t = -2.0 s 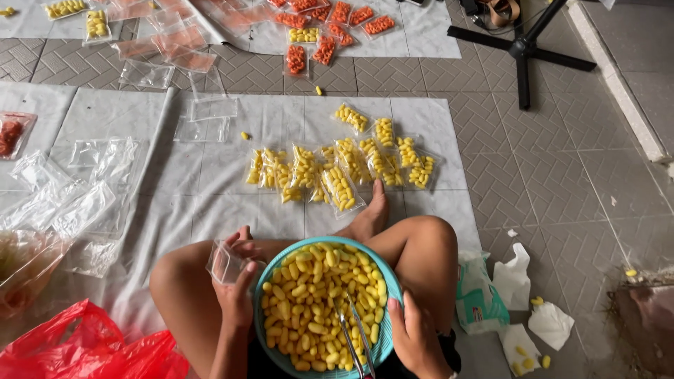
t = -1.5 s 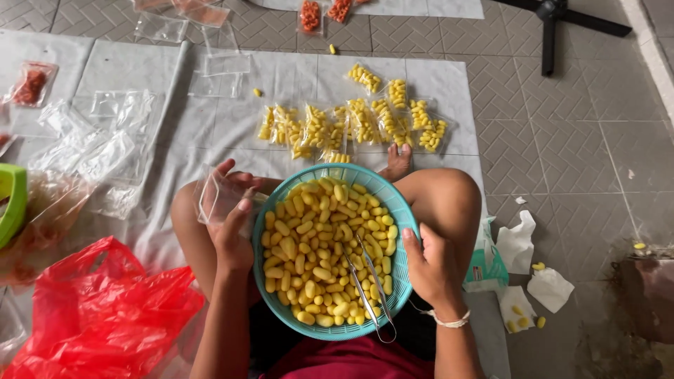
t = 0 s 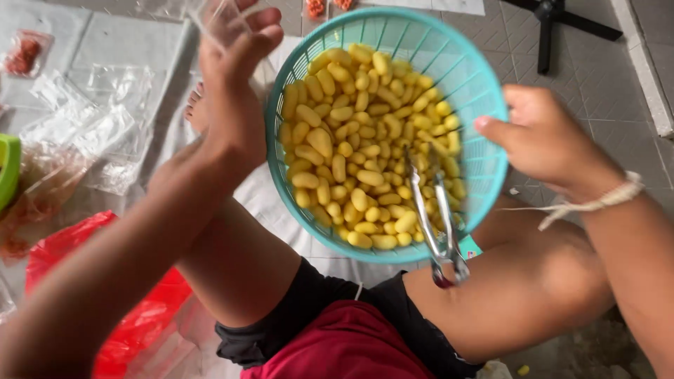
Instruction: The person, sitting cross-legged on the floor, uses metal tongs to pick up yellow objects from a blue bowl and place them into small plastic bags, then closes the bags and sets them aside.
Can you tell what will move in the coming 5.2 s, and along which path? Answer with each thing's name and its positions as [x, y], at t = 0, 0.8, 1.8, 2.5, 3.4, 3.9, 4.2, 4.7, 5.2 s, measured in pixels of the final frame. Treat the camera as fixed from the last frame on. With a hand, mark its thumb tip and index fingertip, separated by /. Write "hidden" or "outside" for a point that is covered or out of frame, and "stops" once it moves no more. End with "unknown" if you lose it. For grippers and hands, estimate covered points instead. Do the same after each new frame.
turquoise plastic basket: [385, 135] [351, 183] [329, 184] stops
metal tongs: [436, 219] [436, 219] [351, 129] [339, 68] [368, 33] [359, 43] [361, 43] [372, 73] [360, 83]
small clear plastic bag: [221, 21] [337, 115] [361, 124] [341, 119] [331, 121] [330, 137] [331, 141] [304, 149] [303, 146]
left hand: [271, 41]/[257, 4] [345, 134]/[341, 118] [354, 134]/[374, 109] [321, 126]/[349, 113] [326, 138]/[338, 125] [371, 111]/[379, 142] [371, 128]/[375, 151] [326, 167]/[318, 163] [325, 161]/[310, 157]
right hand: [476, 123]/[469, 120] [379, 152]/[368, 148] [372, 208]/[375, 198] [363, 163]/[368, 168] [402, 106]/[396, 96] [389, 118]/[378, 106] [387, 126]/[380, 103] [404, 141]/[402, 137] [384, 161]/[397, 158]

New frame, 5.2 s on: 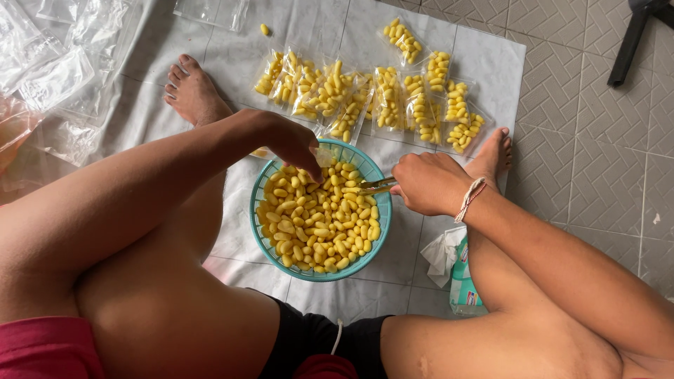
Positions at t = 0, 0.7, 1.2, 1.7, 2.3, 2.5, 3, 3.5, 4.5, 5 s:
metal tongs: [379, 185] [396, 154] [383, 157] [370, 166] [411, 137] [390, 168] [383, 186] [407, 146] [404, 147] [383, 156]
small clear plastic bag: [297, 156] [285, 156] [306, 171] [321, 174] [297, 155] [298, 153] [296, 152] [297, 151] [315, 167] [317, 170]
left hand: [321, 184]/[305, 166] [339, 177]/[317, 172] [379, 121]/[356, 189] [387, 133]/[370, 194] [354, 125]/[338, 174] [361, 119]/[340, 167] [363, 122]/[338, 169] [359, 116]/[335, 167] [380, 127]/[356, 189] [393, 137]/[368, 190]
right hand: [395, 192]/[412, 188] [421, 161]/[433, 155] [401, 162]/[394, 146] [389, 172]/[380, 151] [430, 146]/[427, 130] [404, 172]/[408, 166] [396, 187]/[407, 178] [427, 147]/[424, 135] [420, 152]/[413, 135] [404, 158]/[399, 149]

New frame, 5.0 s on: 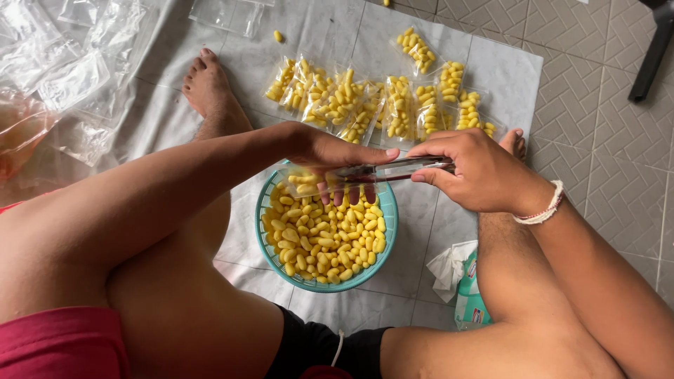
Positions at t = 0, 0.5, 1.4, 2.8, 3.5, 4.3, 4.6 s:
metal tongs: [390, 171] [382, 178] [430, 156] [387, 196] [434, 162] [419, 172] [428, 169]
small clear plastic bag: [321, 182] [323, 184] [315, 172] [313, 168] [314, 171] [328, 185] [306, 169]
left hand: [400, 152]/[373, 203] [407, 168]/[376, 209] [374, 165]/[359, 195] [368, 148]/[362, 183] [367, 144]/[356, 193] [390, 167]/[370, 211] [363, 175]/[350, 195]
right hand: [411, 173]/[406, 164] [403, 180]/[401, 173] [448, 169]/[442, 143] [391, 198]/[405, 197] [447, 174]/[449, 151] [424, 182]/[422, 160] [440, 180]/[440, 161]

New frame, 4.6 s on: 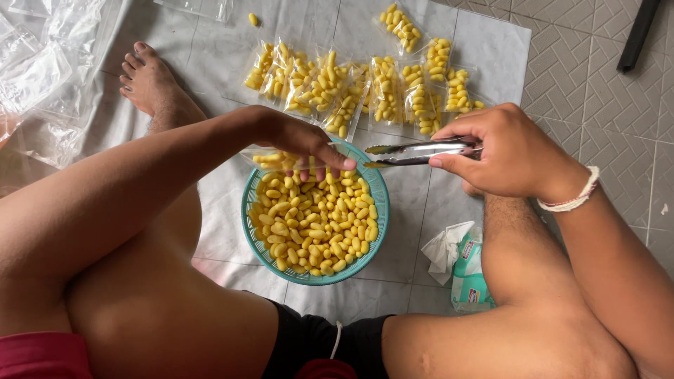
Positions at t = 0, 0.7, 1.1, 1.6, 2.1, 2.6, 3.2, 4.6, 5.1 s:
metal tongs: [419, 154] [354, 180] [376, 158] [404, 135] [385, 149] [382, 154] [422, 129] [410, 117] [424, 126]
small clear plastic bag: [293, 161] [291, 159] [286, 154] [289, 156] [311, 167] [310, 168] [300, 159] [293, 154] [302, 155]
left hand: [352, 164]/[341, 185] [362, 129]/[338, 173] [356, 125]/[334, 169] [355, 112]/[337, 167] [375, 107]/[375, 171] [382, 115]/[373, 179] [360, 113]/[351, 178] [355, 114]/[347, 166] [349, 99]/[352, 169]
right hand: [432, 164]/[432, 144] [363, 190]/[374, 178] [386, 169]/[386, 152] [421, 141]/[414, 118] [399, 152]/[388, 128] [396, 161]/[387, 134] [438, 139]/[436, 118] [421, 126]/[420, 112] [444, 132]/[441, 118]

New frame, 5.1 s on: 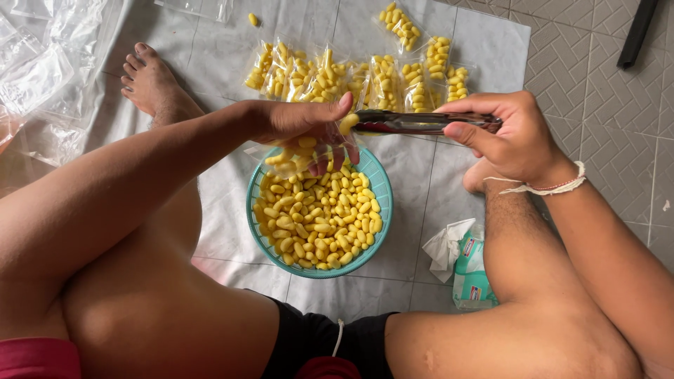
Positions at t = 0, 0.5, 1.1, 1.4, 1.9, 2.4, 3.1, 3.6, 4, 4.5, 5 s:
metal tongs: [423, 123] [393, 144] [419, 134] [449, 101] [372, 173] [354, 172] [345, 161] [418, 102] [400, 127] [377, 148] [393, 136]
small clear plastic bag: [303, 153] [312, 166] [309, 165] [307, 163] [312, 169] [307, 160] [286, 150] [277, 141] [290, 152] [299, 167] [296, 160]
left hand: [349, 95]/[353, 166] [367, 98]/[378, 165] [367, 112]/[368, 172] [363, 109]/[360, 176] [375, 129]/[374, 173] [364, 107]/[367, 160] [341, 109]/[340, 155] [325, 88]/[325, 153] [346, 98]/[349, 146] [361, 120]/[353, 174] [356, 115]/[357, 163]
right hand: [444, 129]/[440, 115] [405, 144]/[398, 129] [431, 142]/[427, 119] [465, 110]/[466, 93] [370, 181]/[372, 170] [352, 177]/[368, 172] [347, 167]/[355, 161] [435, 107]/[437, 94] [415, 129]/[408, 117] [388, 151]/[383, 140] [410, 138]/[404, 128]

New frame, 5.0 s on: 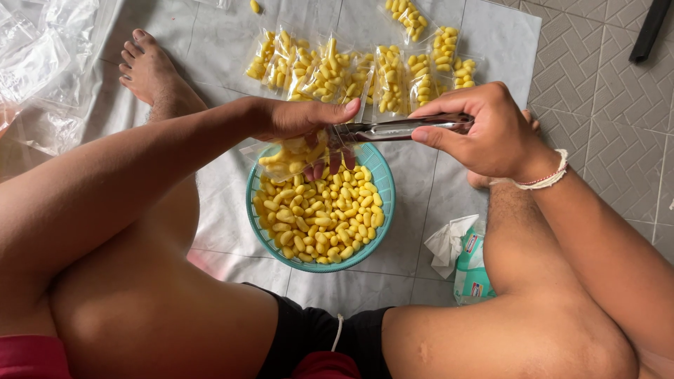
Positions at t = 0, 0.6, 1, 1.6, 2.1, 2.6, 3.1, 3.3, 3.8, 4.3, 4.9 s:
metal tongs: [398, 128] [384, 142] [409, 122] [385, 174] [379, 163] [362, 182] [424, 107] [431, 112] [398, 130] [416, 125] [418, 126]
small clear plastic bag: [298, 153] [300, 163] [293, 149] [289, 138] [288, 136] [289, 138] [291, 142] [297, 152] [306, 164] [301, 163] [301, 161]
left hand: [361, 106]/[360, 157] [371, 114]/[361, 171] [361, 121]/[352, 156] [336, 150]/[339, 145] [339, 139]/[343, 139] [338, 141]/[343, 141] [318, 162]/[336, 150] [322, 163]/[343, 158] [362, 110]/[368, 175] [357, 98]/[381, 165] [358, 84]/[359, 177]
right hand: [416, 131]/[410, 121] [393, 145]/[385, 135] [421, 127]/[416, 116] [390, 175]/[393, 168] [382, 170]/[381, 157] [371, 183]/[376, 176] [437, 114]/[433, 96] [451, 116]/[445, 97] [410, 135]/[402, 116] [428, 131]/[421, 110] [431, 129]/[425, 112]

